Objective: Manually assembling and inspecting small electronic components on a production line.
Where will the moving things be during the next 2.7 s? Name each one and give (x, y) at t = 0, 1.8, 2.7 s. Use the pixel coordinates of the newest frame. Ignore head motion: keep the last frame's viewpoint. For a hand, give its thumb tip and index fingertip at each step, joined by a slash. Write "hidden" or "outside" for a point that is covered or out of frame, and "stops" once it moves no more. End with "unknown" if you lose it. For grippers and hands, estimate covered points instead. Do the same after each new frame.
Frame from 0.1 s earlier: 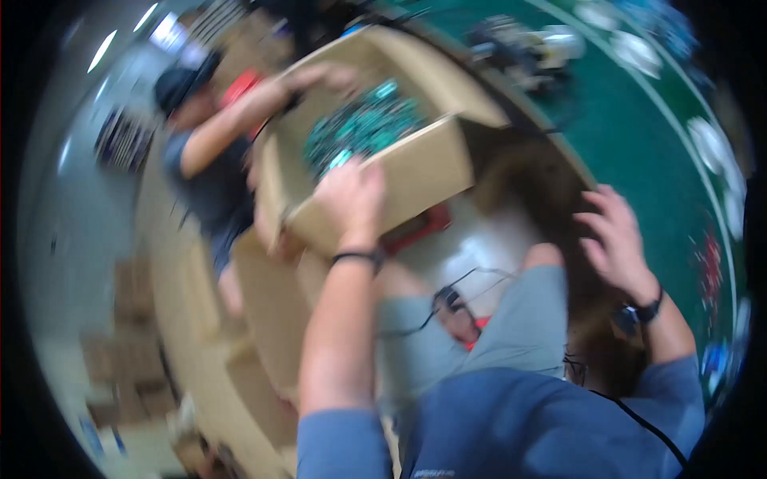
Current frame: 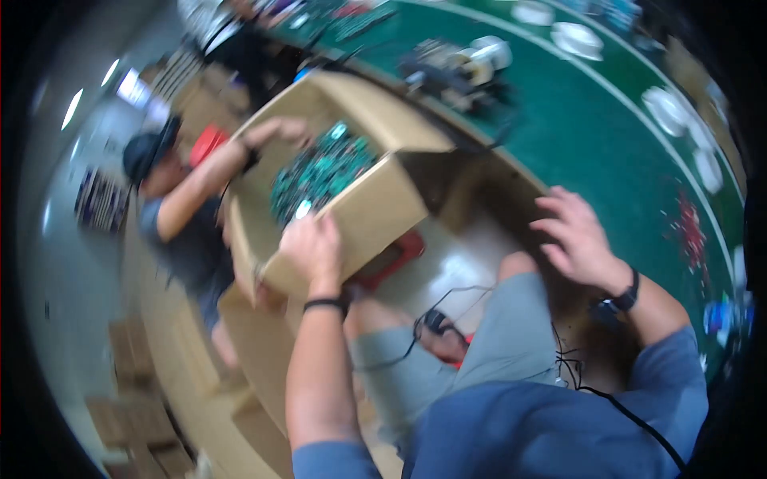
right hand: (553, 247)/(541, 225) (571, 205)/(562, 163) (585, 202)/(585, 170)

